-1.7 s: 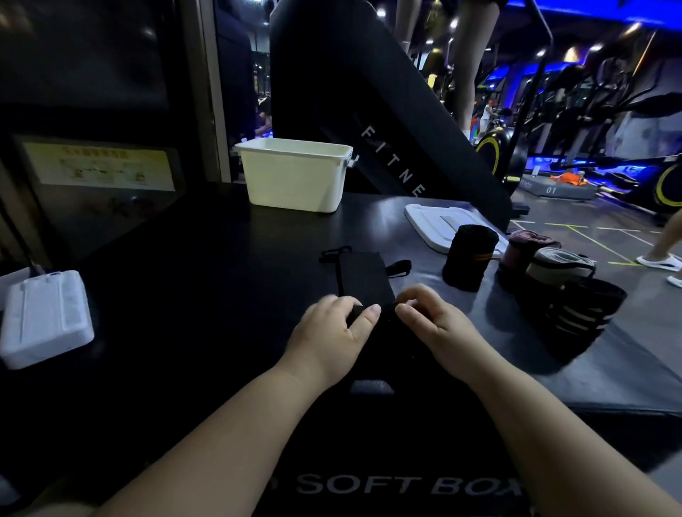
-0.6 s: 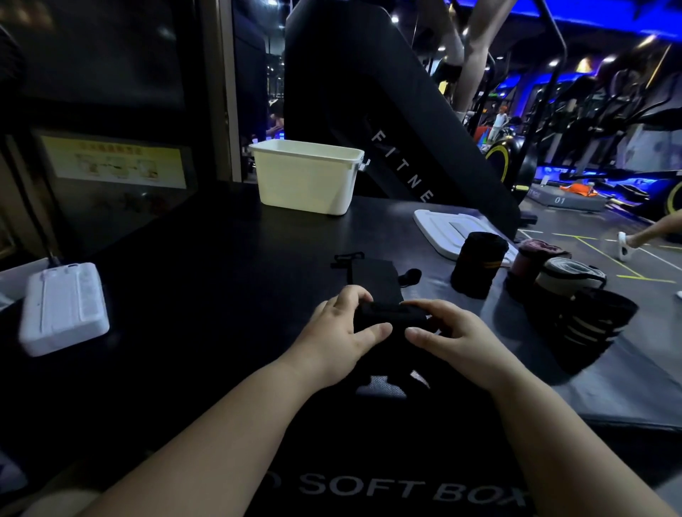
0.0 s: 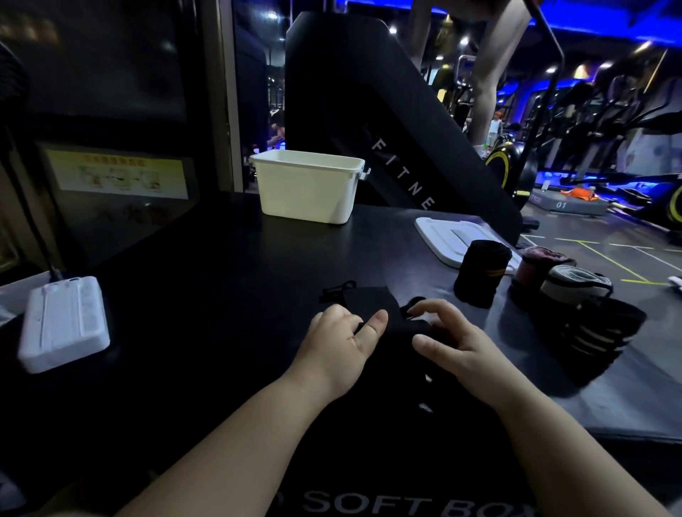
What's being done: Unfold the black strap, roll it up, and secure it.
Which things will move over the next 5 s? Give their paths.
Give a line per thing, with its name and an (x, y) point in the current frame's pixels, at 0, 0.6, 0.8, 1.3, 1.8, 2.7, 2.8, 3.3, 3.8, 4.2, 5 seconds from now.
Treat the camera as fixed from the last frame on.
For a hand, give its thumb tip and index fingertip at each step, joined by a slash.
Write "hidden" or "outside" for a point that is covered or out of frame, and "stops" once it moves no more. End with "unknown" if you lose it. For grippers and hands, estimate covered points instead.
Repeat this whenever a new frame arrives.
plain black strap: (387, 323) (388, 321) (387, 322) (391, 322) (394, 326) (395, 328) (394, 327) (392, 323) (394, 304) (378, 302) (374, 310)
left hand: (383, 311)/(356, 347) (381, 321)/(375, 308) (381, 317)/(374, 309) (390, 335)/(380, 297) (383, 318)/(372, 306) (398, 331)/(372, 304) (401, 347)/(366, 292) (386, 325)/(354, 308) (378, 306)/(364, 268) (390, 319)/(369, 290) (384, 326)/(373, 291)
right hand: (413, 342)/(407, 315) (409, 345)/(400, 312) (407, 354)/(400, 311) (405, 331)/(403, 315) (410, 352)/(405, 314) (414, 317)/(411, 312) (416, 316)/(411, 316) (416, 312)/(433, 333) (400, 335)/(420, 300) (387, 337)/(413, 297) (424, 267)/(416, 283)

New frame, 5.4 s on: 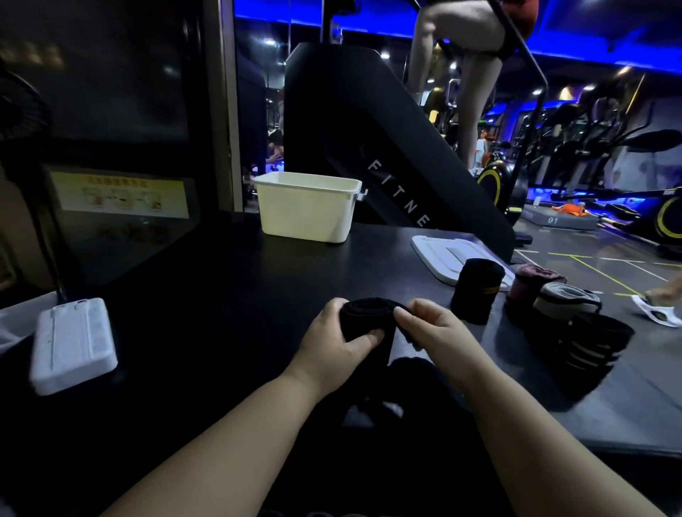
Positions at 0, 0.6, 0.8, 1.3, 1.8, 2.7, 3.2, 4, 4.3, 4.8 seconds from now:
left hand: (380, 328)/(360, 312) (382, 358)/(365, 294) (385, 352)/(363, 296) (389, 355)/(368, 291) (384, 346)/(373, 301) (369, 352)/(375, 309) (387, 344)/(372, 309) (379, 336)/(369, 308) (381, 335)/(361, 305) (380, 338)/(369, 306)
right hand: (392, 309)/(405, 327) (393, 311)/(399, 330) (396, 314)/(399, 332) (384, 326)/(396, 344) (388, 324)/(398, 338) (388, 332)/(393, 341) (393, 332)/(399, 347) (396, 331)/(395, 350) (394, 327)/(397, 354) (388, 331)/(400, 344)

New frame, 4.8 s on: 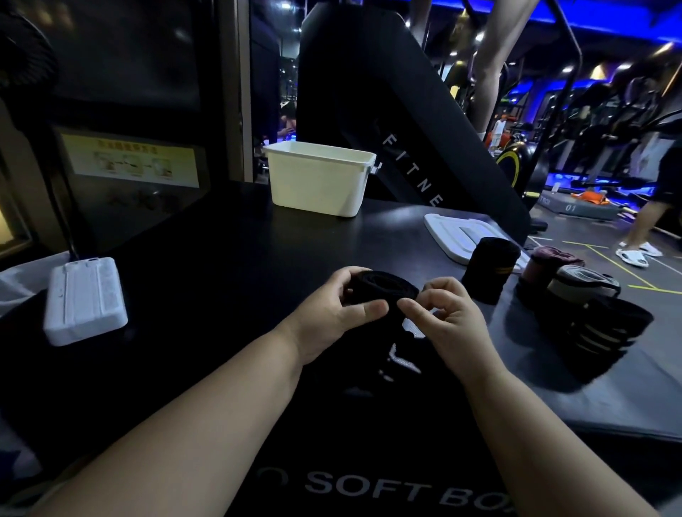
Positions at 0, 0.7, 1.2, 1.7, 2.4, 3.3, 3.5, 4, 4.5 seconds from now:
plain black strap: (379, 300) (381, 299) (382, 300) (386, 306) (377, 303) (407, 294) (392, 302) (390, 306) (397, 299)
left hand: (390, 309)/(379, 277) (378, 292)/(380, 273) (372, 270)/(382, 265) (379, 280)/(384, 278) (358, 267)/(370, 266) (383, 292)/(391, 267) (380, 286)/(386, 268) (375, 284)/(374, 270) (385, 290)/(370, 294)
right hand: (397, 303)/(409, 317) (389, 306)/(414, 279) (399, 292)/(389, 268) (395, 296)/(390, 275) (373, 341)/(377, 297) (393, 311)/(425, 266) (385, 323)/(396, 276) (383, 326)/(397, 275) (384, 321)/(406, 273)

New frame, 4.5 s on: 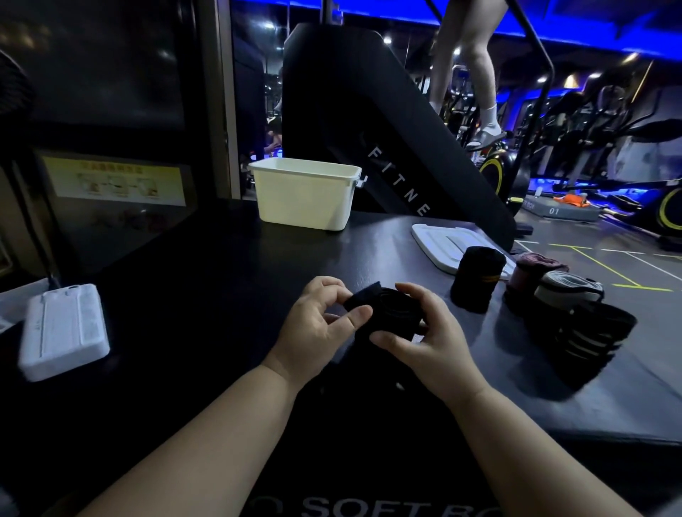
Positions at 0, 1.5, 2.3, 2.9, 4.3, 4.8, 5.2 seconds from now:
left hand: (373, 307)/(358, 311) (355, 303)/(353, 314) (364, 309)/(355, 324) (368, 313)/(361, 327) (374, 316)/(376, 331) (357, 298)/(355, 322) (374, 314)/(374, 322)
right hand: (373, 338)/(393, 288) (374, 349)/(381, 314) (389, 349)/(387, 297) (379, 346)/(401, 325) (386, 321)/(392, 301) (385, 326)/(380, 295) (390, 311)/(385, 304)

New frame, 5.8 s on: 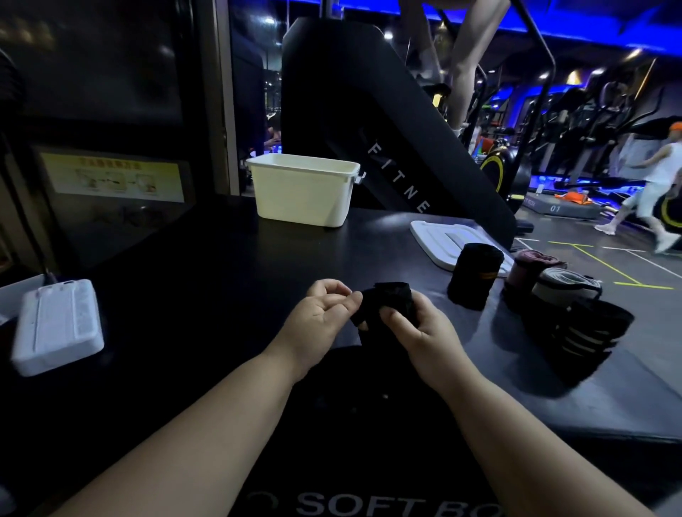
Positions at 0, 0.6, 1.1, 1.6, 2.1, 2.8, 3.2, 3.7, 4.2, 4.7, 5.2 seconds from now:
plain black strap: (386, 312) (371, 307) (356, 308) (354, 309) (351, 306) (365, 313) (364, 313) (364, 315) (364, 315) (372, 314) (465, 296)
left hand: (360, 295)/(366, 323) (361, 302)/(351, 319) (369, 315)/(343, 266) (363, 315)/(365, 283) (357, 302)/(356, 281) (371, 341)/(368, 285) (365, 349)/(359, 294) (361, 356)/(358, 312) (353, 332)/(358, 296) (360, 345)/(363, 291) (451, 314)/(447, 278)
right hand: (382, 310)/(377, 300) (373, 315)/(370, 287) (376, 319)/(379, 300) (380, 319)/(377, 307) (375, 323)/(376, 311) (378, 319)/(376, 293) (377, 320)/(375, 297) (376, 322)/(371, 304) (370, 337)/(370, 306) (369, 332)/(377, 298) (463, 308)/(476, 279)

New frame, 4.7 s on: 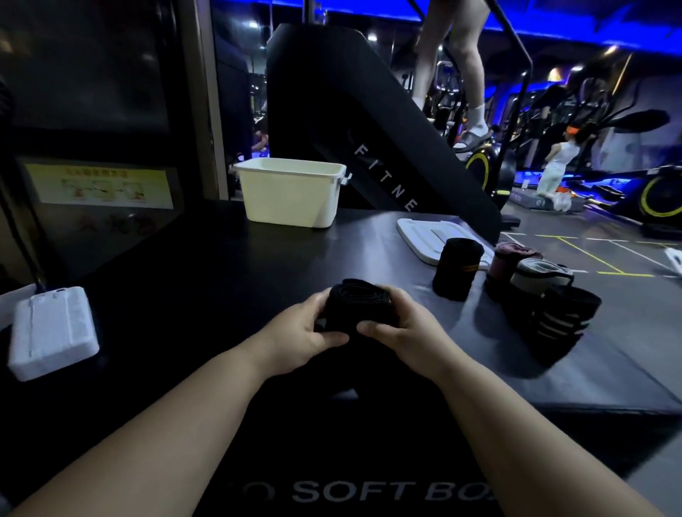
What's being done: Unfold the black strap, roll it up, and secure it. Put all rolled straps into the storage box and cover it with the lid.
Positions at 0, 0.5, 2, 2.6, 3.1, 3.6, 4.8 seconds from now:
plain black strap: (359, 309) (449, 289) (468, 278) stops
white plastic storage box: (290, 193) (290, 193) (290, 193) (290, 193) (290, 190) (292, 193) (313, 237)
left hand: (349, 339)/(350, 288) (436, 307)/(431, 272) (403, 276)/(394, 268) (285, 227)/(279, 233) (269, 203)/(254, 207) (247, 184)/(243, 192) (257, 231)/(233, 246)
right hand: (358, 326)/(364, 293) (446, 300)/(459, 272) (436, 286)/(444, 292) (332, 226)/(333, 229) (325, 203)/(332, 200) (313, 199)/(327, 193) (353, 227)/(383, 238)

